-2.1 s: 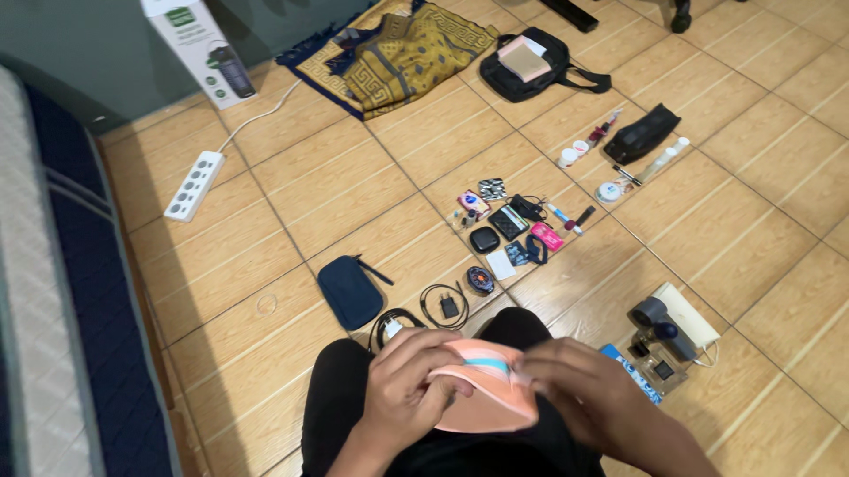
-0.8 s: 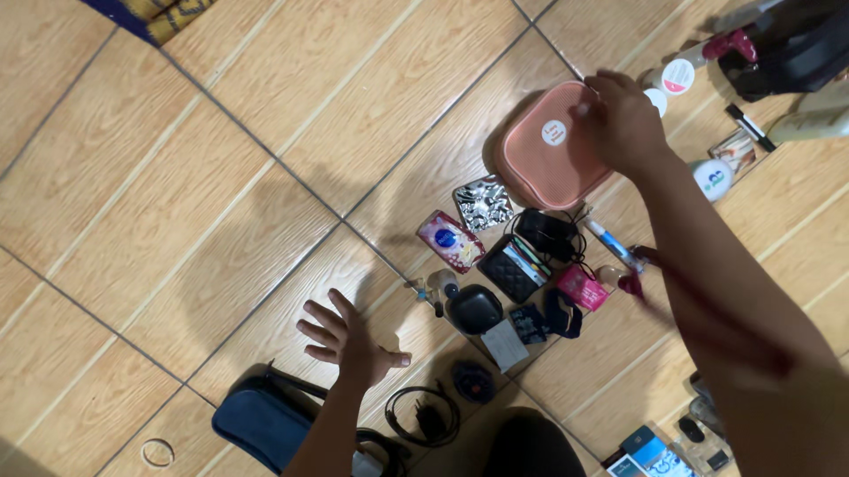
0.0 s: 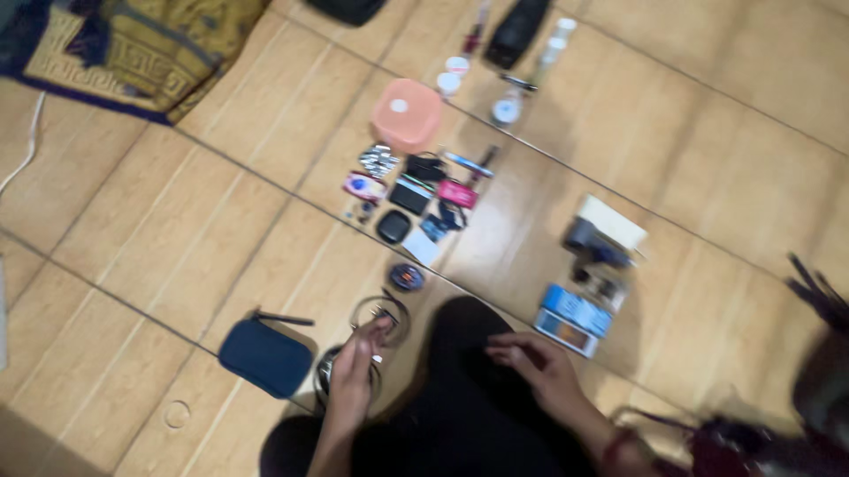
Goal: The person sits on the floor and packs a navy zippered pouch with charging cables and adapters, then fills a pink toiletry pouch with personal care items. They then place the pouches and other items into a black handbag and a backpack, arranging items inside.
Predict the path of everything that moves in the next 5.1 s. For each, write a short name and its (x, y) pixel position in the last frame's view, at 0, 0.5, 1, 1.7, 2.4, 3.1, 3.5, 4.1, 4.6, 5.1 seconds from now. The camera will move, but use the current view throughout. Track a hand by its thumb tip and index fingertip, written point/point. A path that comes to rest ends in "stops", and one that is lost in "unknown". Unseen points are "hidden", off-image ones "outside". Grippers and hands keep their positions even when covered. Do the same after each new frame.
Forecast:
black handbag: (736, 448) (736, 448) (736, 448) (739, 438) (725, 415) (553, 469) (550, 441) (542, 413) (651, 398) (608, 410)
left hand: (363, 341)/(381, 326) outside/(506, 425) outside/(639, 436) (643, 454)/(647, 426) outside outside outside outside (659, 464)/(649, 436) (610, 441)/(619, 384)
right hand: (510, 350)/(496, 339) outside/(700, 446) outside (723, 430)/(729, 445) outside outside outside outside outside outside

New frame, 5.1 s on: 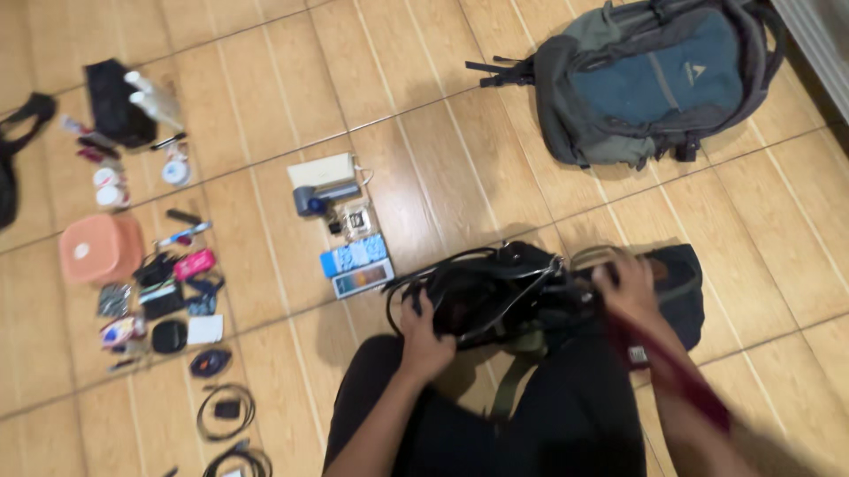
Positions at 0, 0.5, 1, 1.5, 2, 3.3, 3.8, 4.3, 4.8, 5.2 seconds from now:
black handbag: (494, 297) (477, 291) (472, 288) (474, 315) (481, 323) (476, 317) (482, 320) (479, 318) (473, 312) (463, 319)
dark waist bag with brown patches: (643, 305) (687, 302) (698, 298) (714, 289) stops
small navy key pouch with logo: hidden hidden hidden hidden (539, 253) (527, 195) stops
maroon wallet: hidden hidden hidden hidden (445, 334) (451, 324) (457, 322) (519, 184) (473, 212) (476, 203)
left hand: (446, 336)/(420, 291) (444, 341)/(417, 291) (431, 343)/(414, 282) (446, 365)/(413, 301) (448, 367)/(409, 295) (440, 349)/(424, 296) (450, 362)/(431, 294) (448, 358)/(430, 289) (445, 352)/(430, 284) (438, 327)/(432, 288)
right hand: (589, 278)/(602, 260) (648, 294)/(681, 257) (678, 276)/(706, 243) (478, 330)/(485, 312) (553, 278)/(550, 253) (465, 344)/(466, 310) (450, 338)/(457, 312) (523, 191)/(531, 161) (467, 211)/(455, 194) (480, 283)/(472, 279)

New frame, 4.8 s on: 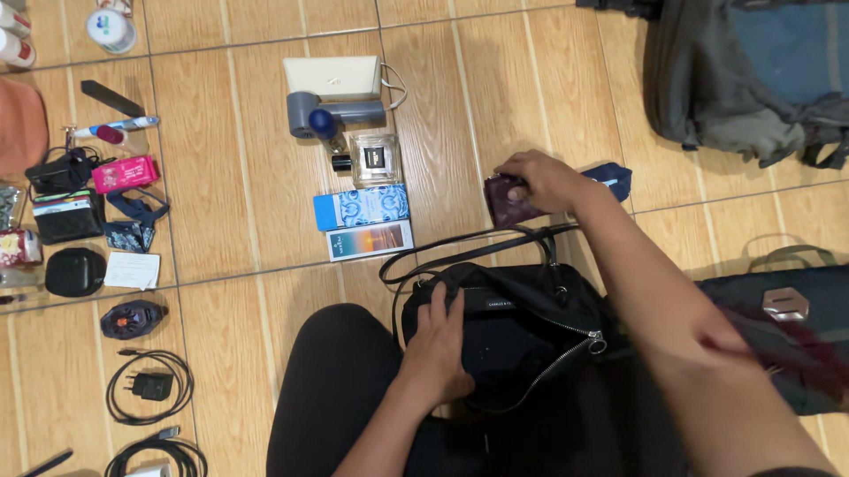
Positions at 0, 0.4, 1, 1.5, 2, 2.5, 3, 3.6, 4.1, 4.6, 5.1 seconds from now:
black handbag: (511, 337) (496, 344) (510, 336) (523, 334) (519, 321) (509, 336) (508, 345) (502, 348) (512, 347) (516, 343) (505, 328)
small yellow bottle: hidden hidden (517, 320) (611, 173) (578, 134) (567, 161) stops
left hand: (466, 383)/(456, 290) (461, 349)/(460, 295) (467, 373)/(458, 296) (468, 372)/(462, 295) (464, 362)/(461, 285) (463, 326)/(458, 287) (459, 294)/(453, 300) (461, 299)/(453, 301) (468, 320)/(452, 302) (464, 299)/(452, 291) (473, 320)/(460, 305)
right hand: (512, 197)/(499, 171) (529, 303)/(518, 295) (521, 338)/(518, 306) (591, 183)/(625, 160) (560, 151)/(587, 126) (543, 326)/(548, 319) (487, 362)/(503, 328) (547, 315)/(549, 317) (520, 353)/(506, 311) (518, 369)/(503, 343) (493, 304)/(489, 295)

